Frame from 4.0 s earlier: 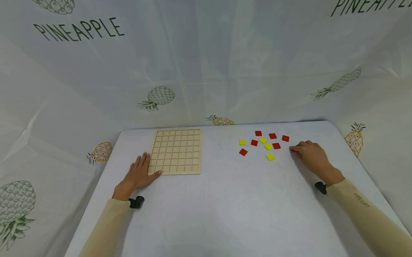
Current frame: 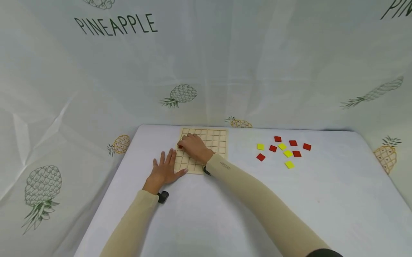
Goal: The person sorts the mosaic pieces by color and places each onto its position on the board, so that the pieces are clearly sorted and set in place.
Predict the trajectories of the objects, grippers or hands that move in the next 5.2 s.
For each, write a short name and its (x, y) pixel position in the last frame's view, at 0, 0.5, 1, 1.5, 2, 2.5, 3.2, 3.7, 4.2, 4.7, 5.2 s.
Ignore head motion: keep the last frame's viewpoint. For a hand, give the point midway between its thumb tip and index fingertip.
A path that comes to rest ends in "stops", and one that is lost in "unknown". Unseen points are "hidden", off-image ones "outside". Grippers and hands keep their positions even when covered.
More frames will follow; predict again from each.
right hand: (179, 147) (179, 146) (181, 151) (195, 157) (221, 161) (254, 163) (285, 166) (290, 169) (292, 169) (294, 169) (280, 165)

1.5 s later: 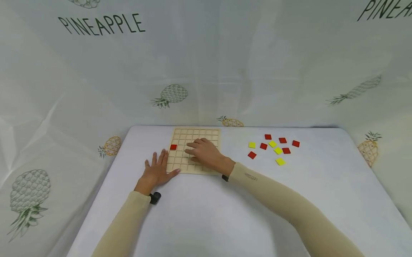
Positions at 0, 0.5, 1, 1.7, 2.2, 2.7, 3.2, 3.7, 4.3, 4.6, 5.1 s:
yellow square tile: (280, 161) (280, 161) (280, 161) hidden hidden hidden hidden hidden hidden (226, 153) (208, 152)
right hand: (188, 157) (212, 160) (245, 161) (275, 163) (280, 166) (282, 166) (284, 166) (270, 162) (239, 161) (225, 160) (206, 158)

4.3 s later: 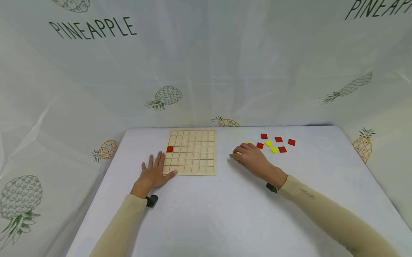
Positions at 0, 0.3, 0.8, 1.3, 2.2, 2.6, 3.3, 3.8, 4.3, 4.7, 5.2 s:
yellow square tile: hidden (222, 153) (204, 152) hidden hidden hidden hidden hidden (168, 155) stops
right hand: (235, 160) (222, 161) (202, 159) (186, 155) (175, 151) (167, 153) (162, 155) (166, 157) (177, 159) (197, 154) (231, 148)

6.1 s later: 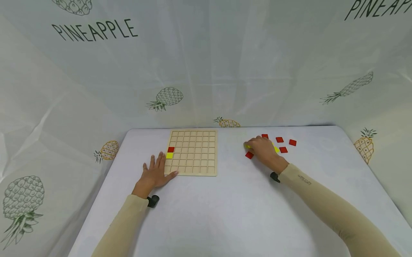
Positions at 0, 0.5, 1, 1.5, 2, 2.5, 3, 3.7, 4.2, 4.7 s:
yellow square tile: (248, 146) (244, 148) (219, 152) (201, 153) (187, 156) (177, 155) stops
right hand: (249, 149) (245, 149) (218, 152) (199, 155) (184, 156) (177, 156) (174, 156) (178, 158) (188, 161) (211, 161)

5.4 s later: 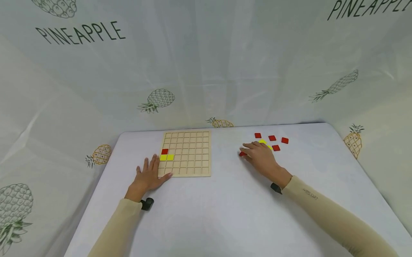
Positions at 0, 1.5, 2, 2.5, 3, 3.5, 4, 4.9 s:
yellow square tile: (270, 148) (265, 150) (258, 150) (229, 151) (198, 158) (180, 159) (175, 157) (177, 157)
right hand: (244, 154) (268, 152) (261, 152) (230, 153) (199, 159) (179, 159) (175, 158) (184, 162)

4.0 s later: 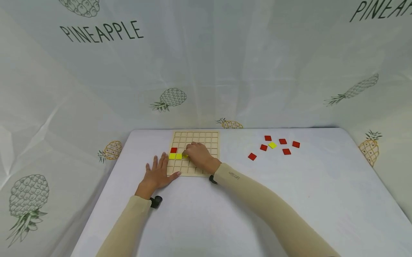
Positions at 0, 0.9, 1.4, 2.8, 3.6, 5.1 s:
yellow square tile: (272, 145) (272, 145) (272, 145) (273, 147) (270, 148) (239, 148)
right hand: (185, 157) (193, 161) (223, 155) (274, 149) (273, 149) (241, 150)

